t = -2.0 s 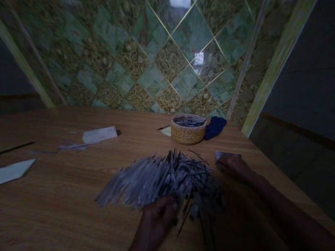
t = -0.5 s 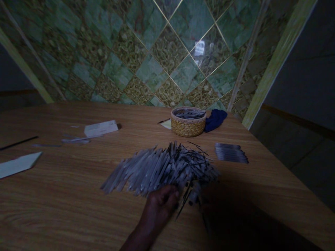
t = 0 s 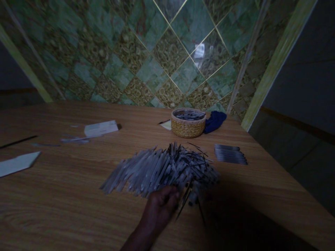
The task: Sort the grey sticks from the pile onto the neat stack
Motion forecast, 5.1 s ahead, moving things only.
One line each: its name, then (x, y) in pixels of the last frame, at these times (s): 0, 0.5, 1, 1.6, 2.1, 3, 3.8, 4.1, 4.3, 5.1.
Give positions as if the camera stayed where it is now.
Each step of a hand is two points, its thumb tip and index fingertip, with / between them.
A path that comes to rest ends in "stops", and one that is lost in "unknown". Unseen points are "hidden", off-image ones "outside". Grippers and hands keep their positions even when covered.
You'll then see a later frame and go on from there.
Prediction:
grey translucent pen barrel: hidden hidden (211, 184) (219, 179) (196, 196) (188, 202) (185, 206) (185, 206) (184, 203) (188, 199)
left hand: (179, 195)/(179, 202) (179, 195)/(180, 203) (187, 202)/(193, 205) (194, 195)/(198, 195) (189, 205)/(191, 209) unknown
right hand: (203, 204)/(202, 200) (216, 219)/(210, 219) (211, 188)/(209, 189) (215, 187)/(214, 182) (208, 197)/(209, 195) (193, 214)/(193, 219) (185, 218)/(185, 218) (186, 216)/(187, 218) (185, 210)/(186, 211) (184, 192)/(187, 199)

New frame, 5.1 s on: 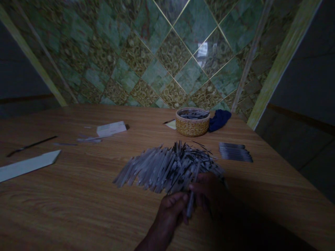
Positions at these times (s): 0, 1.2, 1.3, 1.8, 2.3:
grey translucent pen barrel: (193, 192) (181, 193) (183, 192) (186, 191) (187, 192)
left hand: (188, 194)/(194, 210) (182, 195)/(180, 204) (182, 195)/(180, 204) (183, 200)/(182, 204) (183, 200)/(182, 205)
right hand: (189, 185)/(192, 192) (193, 195)/(191, 195) (194, 188)/(194, 188) (204, 170)/(204, 169) (204, 168)/(203, 168)

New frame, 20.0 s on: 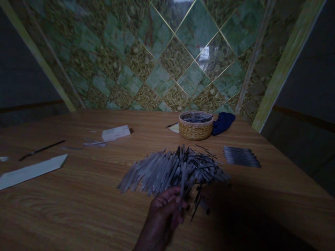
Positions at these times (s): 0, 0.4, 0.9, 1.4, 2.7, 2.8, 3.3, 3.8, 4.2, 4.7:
grey translucent pen barrel: (183, 187) (184, 193) (187, 196) (187, 194) (191, 187) (191, 188) (193, 189) (198, 197) (196, 199) (196, 193)
left hand: (182, 197)/(180, 191) (183, 200)/(183, 196) (182, 202)/(184, 198) (180, 202)/(183, 199) (180, 200)/(181, 198) (180, 201)/(182, 199) (181, 201)/(182, 199) (191, 207)/(189, 213) (189, 208)/(187, 220) (189, 204)/(187, 210)

